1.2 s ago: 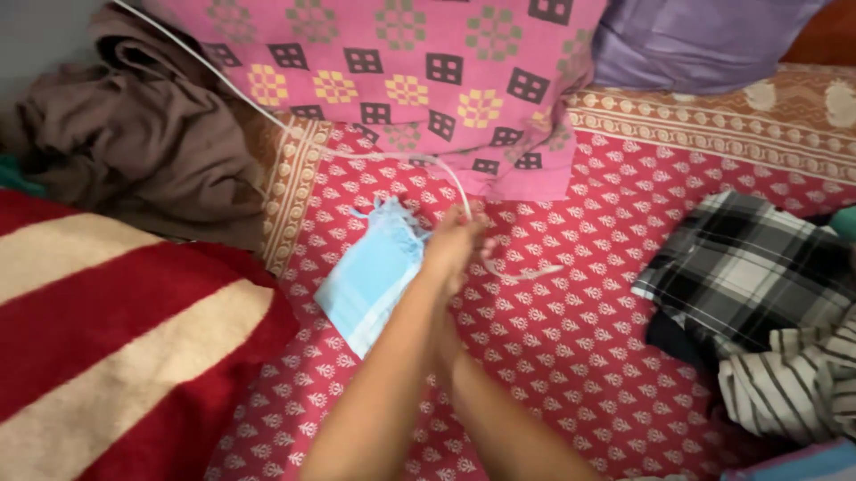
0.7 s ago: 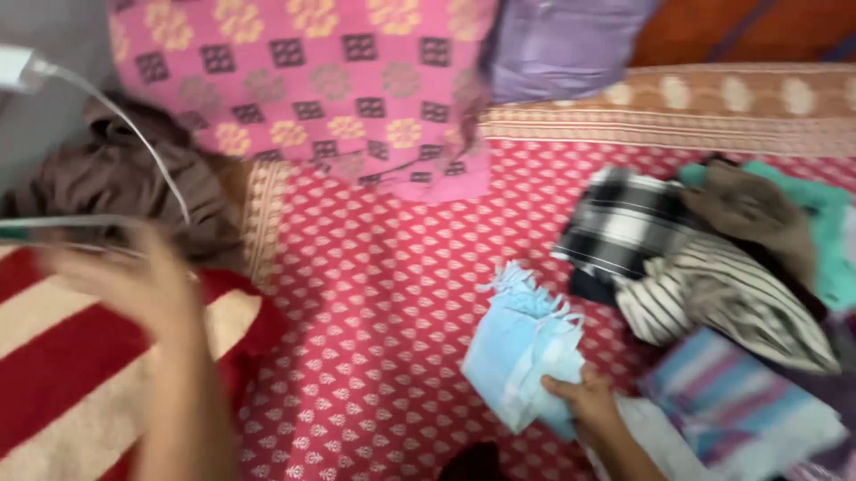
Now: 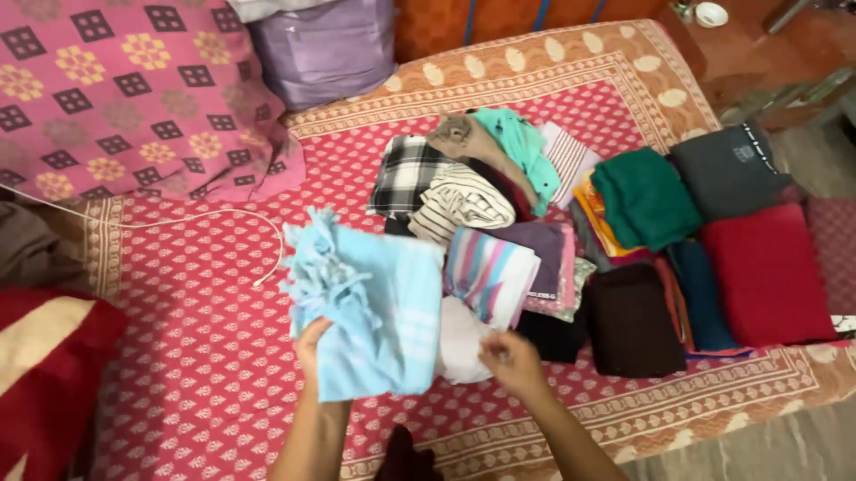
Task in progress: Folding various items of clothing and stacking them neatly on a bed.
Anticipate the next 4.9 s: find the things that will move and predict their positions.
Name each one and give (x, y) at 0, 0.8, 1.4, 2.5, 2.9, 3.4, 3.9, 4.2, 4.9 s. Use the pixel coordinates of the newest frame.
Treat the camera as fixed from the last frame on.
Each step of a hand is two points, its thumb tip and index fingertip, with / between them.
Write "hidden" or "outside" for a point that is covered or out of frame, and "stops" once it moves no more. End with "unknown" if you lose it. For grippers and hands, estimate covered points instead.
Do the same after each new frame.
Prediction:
light blue fringed towel: (370, 310) (418, 369) (425, 274) (374, 272) (362, 308) (365, 305) (330, 293) stops
pink, blue and white striped cloth: (490, 275) (490, 275) (490, 275) (405, 239) (384, 272) (387, 269) (349, 253) stops
white folded garment: (461, 341) (461, 341) (461, 341) (461, 341) (461, 341) (471, 341) (464, 345) (437, 315) (398, 300)
left hand: (328, 319)/(346, 304) (323, 366)/(347, 350) (339, 258)/(362, 249) (368, 281)/(373, 280) (355, 280)/(367, 277) (369, 276)/(373, 269) (356, 277)/(357, 275) (413, 289)/(446, 309) (340, 279)/(384, 261)
right hand: (478, 360)/(480, 349) (586, 415)/(584, 401) (591, 318)/(592, 306) (424, 269)/(435, 248) (406, 312)/(403, 293) (499, 347)/(537, 355) (481, 357)/(499, 350) (426, 361)/(451, 341) (438, 311)/(476, 306)

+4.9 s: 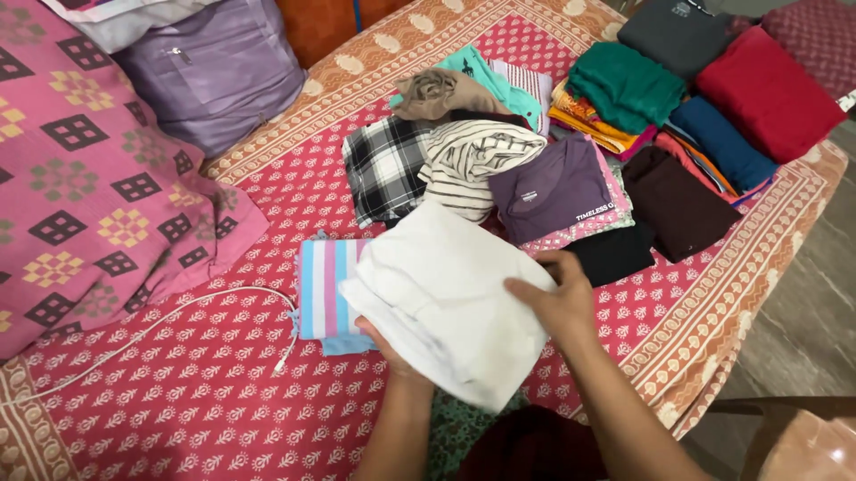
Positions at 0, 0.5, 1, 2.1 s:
white folded garment: (452, 302) (505, 297) (490, 319) (490, 319)
cream garment with thin black stripes: (475, 162) (475, 162) (475, 162) (449, 137)
left hand: (361, 320)/(398, 273) (396, 290)/(433, 272) (421, 307)/(367, 268) (417, 298)/(366, 274)
right hand: (505, 288)/(537, 261) (548, 305)/(535, 307) (551, 249)/(576, 233) (487, 119)/(491, 102)

